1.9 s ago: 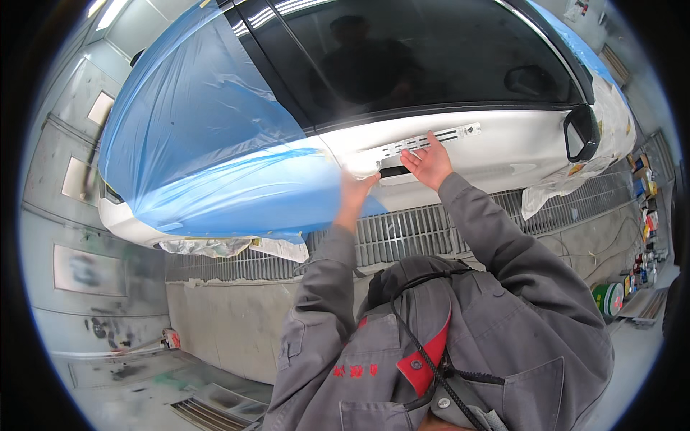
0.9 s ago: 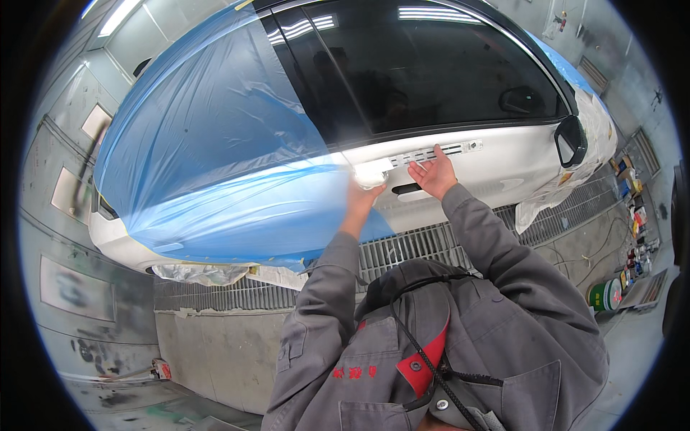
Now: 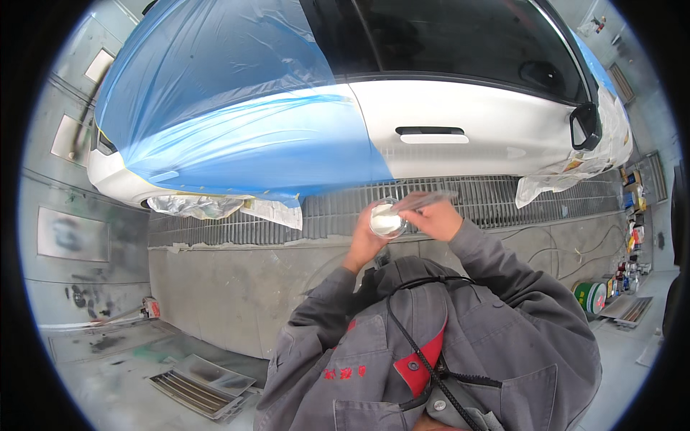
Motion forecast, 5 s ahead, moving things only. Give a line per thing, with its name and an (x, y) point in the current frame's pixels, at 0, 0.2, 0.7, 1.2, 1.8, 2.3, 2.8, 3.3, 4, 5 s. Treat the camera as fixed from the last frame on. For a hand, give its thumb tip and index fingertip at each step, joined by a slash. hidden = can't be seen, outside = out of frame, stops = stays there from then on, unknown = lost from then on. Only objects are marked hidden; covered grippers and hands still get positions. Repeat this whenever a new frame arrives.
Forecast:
clear cup of white paint: (386, 221) (391, 243) (387, 291) (309, 304) (259, 326) (207, 316) (169, 292) (147, 260) (128, 229) (96, 227)
slotted metal mixing stick: (418, 203) (445, 212) (409, 257) (310, 322) (244, 327) (192, 304) (149, 280) (125, 244) (121, 198) (88, 205)
left hand: (398, 233)/(381, 202) (405, 257)/(387, 226) (402, 301)/(379, 275) (327, 310)/(304, 290) (272, 327)/(249, 316) (214, 312)/(201, 308) (173, 288)/(164, 287) (151, 260)/(145, 253) (131, 235)/(128, 222) (99, 229)/(97, 219)
right hand: (404, 215)/(399, 210) (420, 236)/(415, 232) (398, 283)/(394, 276) (303, 332)/(295, 323) (244, 338)/(240, 332) (190, 314)/(198, 308) (147, 289)/(155, 285) (124, 256)/(131, 253) (122, 219)/(123, 213) (117, 190)/(112, 181)

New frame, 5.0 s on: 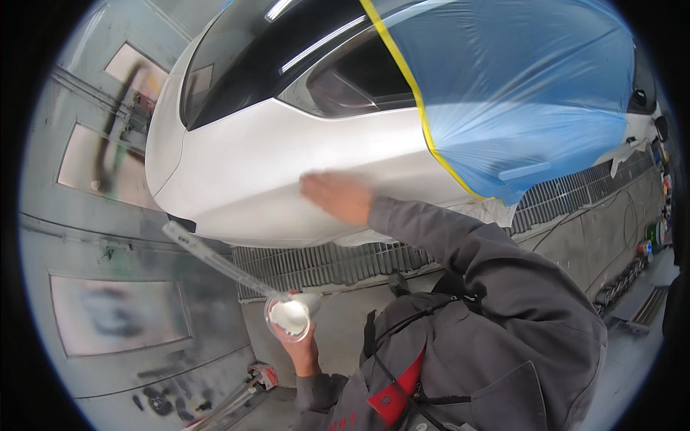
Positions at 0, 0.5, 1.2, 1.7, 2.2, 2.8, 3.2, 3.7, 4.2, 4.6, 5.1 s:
clear cup of white paint: (289, 318) (416, 246) (430, 204) (419, 184) (413, 179) (420, 188) (447, 181) (448, 173) (450, 167) (452, 172) (459, 235)
slotted metal mixing stick: (229, 267) (462, 198) (497, 158) (479, 150) (476, 153) (476, 142) (425, 106) (405, 101) (401, 101) (403, 102) (482, 198)
left hand: (314, 320)/(279, 298) (427, 259)/(411, 227) (443, 217)/(422, 183) (437, 194)/(408, 166) (430, 191)/(409, 167) (437, 199)/(418, 176) (464, 190)/(446, 170) (467, 178)/(444, 162) (470, 171)/(443, 157) (472, 175)/(446, 161) (468, 250)/(451, 225)
right hand: (328, 213)/(312, 193) (456, 222)/(453, 222) (469, 182)/(467, 188) (474, 150)/(468, 156) (478, 150)/(468, 153) (474, 142)/(466, 146) (428, 118)/(426, 120) (407, 110)/(406, 108) (400, 110)/(404, 106) (403, 113)/(407, 110) (469, 221)/(475, 224)

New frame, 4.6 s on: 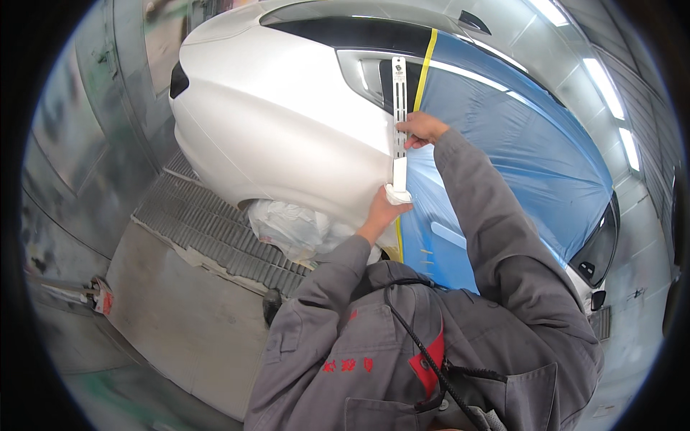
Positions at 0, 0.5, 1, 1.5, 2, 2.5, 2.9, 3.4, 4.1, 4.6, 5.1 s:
clear cup of white paint: (398, 196) (371, 251) (377, 330) (441, 423) (507, 412) (542, 379) (567, 363) (585, 350) (585, 351) (581, 356) (571, 364)
slotted metal mixing stick: (400, 122) (412, 220) (422, 342) outside outside (547, 398) (572, 378) (589, 363) (603, 356) (601, 358) (593, 355)
left hand: (412, 206)/(398, 187) (373, 268)/(369, 239) (367, 347)/(382, 318) outside/(450, 419) (499, 421)/(512, 409) (538, 389)/(544, 379) (563, 371)/(569, 360) (582, 357)/(587, 348) (583, 356)/(587, 345) (581, 362)/(582, 350) (572, 370)/(571, 359)
right hand: (395, 126)/(398, 131) (392, 231)/(394, 240) (402, 337)/(401, 336) outside outside outside (492, 430)/(493, 428) (579, 376)/(579, 375) (600, 353)/(602, 349) (598, 357)/(599, 355) (590, 358)/(588, 358)

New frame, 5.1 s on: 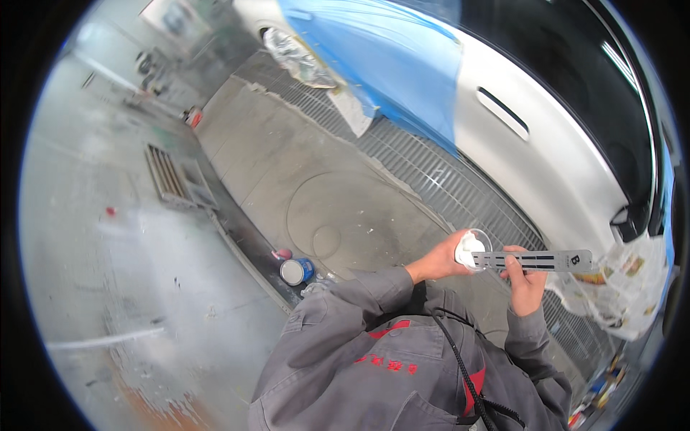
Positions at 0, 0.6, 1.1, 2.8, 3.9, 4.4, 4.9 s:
clear cup of white paint: (471, 250) (415, 244) (419, 216) (332, 101) (441, 88) (438, 71) (466, 84)
slotted metal mixing stick: (528, 261) (457, 249) (489, 198) (359, 71) (479, 57) (489, 63) (479, 49)
blue plastic masking sheet: (383, 54) (383, 54) (383, 54) outside (365, 6) stops
left hand: (468, 273)/(474, 234) (418, 269)/(418, 227) (423, 237)/(423, 198) (341, 114)/(337, 91) (441, 102)/(446, 77) (442, 83)/(443, 61) (475, 92)/(465, 79)
right hand: (509, 257)/(506, 252) (435, 247)/(434, 238) (456, 206)/(451, 198) (395, 51)/(403, 49) (455, 61)/(451, 56) (471, 63)/(466, 61) (473, 49)/(472, 59)

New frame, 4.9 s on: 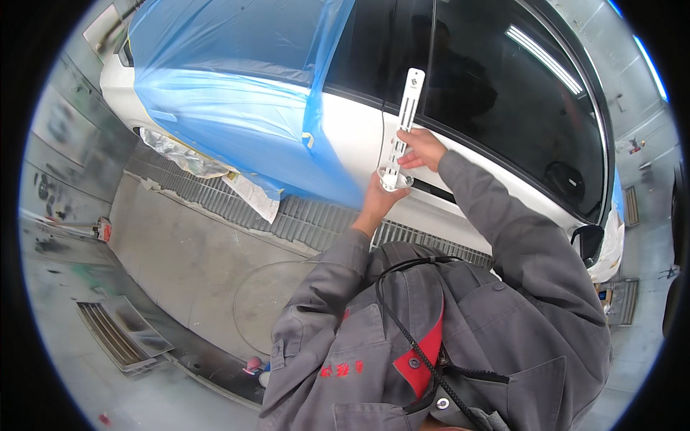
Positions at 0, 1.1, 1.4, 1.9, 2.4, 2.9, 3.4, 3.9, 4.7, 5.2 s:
clear cup of white paint: (394, 180) (392, 170) (391, 170) (387, 170) (377, 184) (404, 275) (505, 345) (532, 371) (554, 386) (539, 413)
slotted metal mixing stick: (404, 127) (399, 100) (397, 98) (397, 95) (404, 126) (449, 277) (527, 365) (539, 401) (565, 404) (533, 418)
left hand: (409, 191)/(389, 169) (406, 182)/(386, 159) (405, 183)/(385, 158) (400, 181)/(386, 158) (389, 201)/(375, 171) (400, 292)/(418, 260) (491, 357)/(511, 345) (523, 376)/(535, 373) (548, 388)/(549, 392) (539, 408)/(532, 417)
right hand: (398, 132)/(396, 142) (393, 95)/(395, 100) (391, 93)/(393, 98) (391, 89)/(394, 97) (392, 134)/(393, 142) (439, 290)/(442, 289) (522, 368)/(523, 364) (544, 392)/(544, 390) (565, 403)/(565, 403) (529, 418)/(525, 421)

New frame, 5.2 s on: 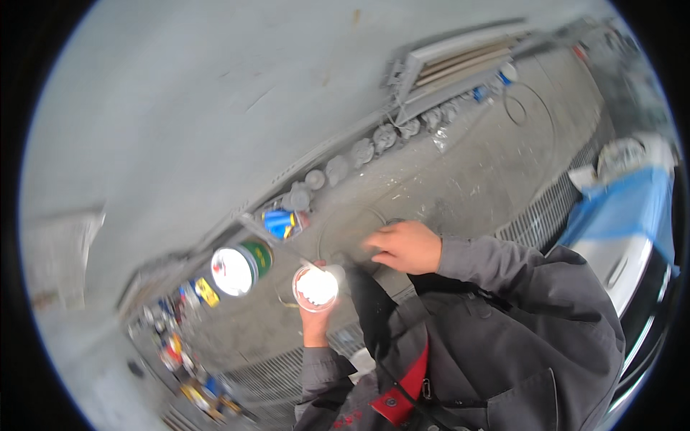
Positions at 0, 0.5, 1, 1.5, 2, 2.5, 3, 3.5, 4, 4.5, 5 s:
clear cup of white paint: (316, 287) (305, 216) (310, 197) (322, 192) (349, 194) (353, 191) (360, 193) stops
slotted metal mixing stick: (310, 267) (265, 182) (283, 164) (308, 154) (359, 158) (365, 157) (375, 165) stops
blue paint can with grey pouring lid: (339, 169) (339, 169) (337, 166) (378, 199) (426, 203) (393, 191) (386, 194) stops
left hand: (342, 294)/(310, 267) (321, 222)/(298, 201) (323, 205)/(302, 187) (333, 201)/(318, 183) (357, 202)/(348, 184) (361, 200)/(351, 180) (366, 204)/(358, 183) stops
right hand: (380, 262)/(373, 250) (354, 219)/(357, 218) (327, 180)/(327, 177) (363, 195)/(376, 192) (405, 191)/(419, 191) (383, 185)/(393, 187) (368, 195)/(383, 193) stops

